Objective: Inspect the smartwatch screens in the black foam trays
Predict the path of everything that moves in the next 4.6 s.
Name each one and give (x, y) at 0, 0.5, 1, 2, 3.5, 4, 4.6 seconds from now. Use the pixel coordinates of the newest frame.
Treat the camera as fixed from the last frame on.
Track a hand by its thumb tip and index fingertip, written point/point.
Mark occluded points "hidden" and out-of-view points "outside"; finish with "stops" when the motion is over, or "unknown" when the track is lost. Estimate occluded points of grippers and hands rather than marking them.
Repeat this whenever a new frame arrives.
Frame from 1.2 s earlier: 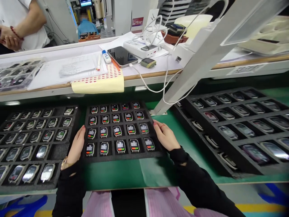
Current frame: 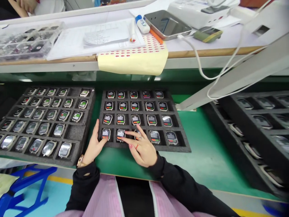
left hand: (107, 136)/(98, 119) (104, 135)/(98, 120) (135, 147)/(145, 148) (140, 143)/(143, 134) (108, 122)/(106, 114) (104, 123)/(104, 116) (107, 128)/(106, 118)
right hand: (131, 144)/(119, 138) (154, 142)/(140, 134) (160, 144)/(147, 137) (216, 151)/(196, 141) (183, 126)/(167, 117) (151, 125)/(141, 119) (126, 126)/(119, 118)

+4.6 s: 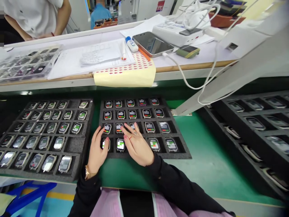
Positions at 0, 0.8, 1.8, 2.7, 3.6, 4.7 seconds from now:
left hand: (107, 138)/(105, 128) (108, 138)/(102, 125) (108, 136)/(101, 123) (106, 138)/(108, 130) (108, 137)/(104, 125) (108, 136)/(104, 125)
right hand: (125, 136)/(118, 127) (144, 136)/(136, 127) (179, 133)/(168, 121) (180, 134)/(168, 122) (133, 136)/(126, 127) (167, 135)/(157, 125)

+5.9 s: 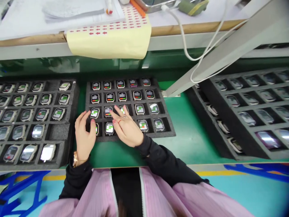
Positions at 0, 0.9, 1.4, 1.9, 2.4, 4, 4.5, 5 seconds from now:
black foam tray of lit smartwatches: (125, 107) (123, 106) (129, 122) stops
left hand: (93, 120)/(91, 112) (88, 122)/(84, 112) (91, 138)/(85, 127) (94, 108)/(90, 101) (95, 110)/(88, 102) unknown
right hand: (114, 121)/(107, 111) (168, 107)/(165, 101) (180, 126)/(174, 116) (171, 108)/(164, 96) (178, 110)/(165, 102) (134, 118)/(124, 111) (122, 117)/(110, 109) (120, 117)/(111, 112)

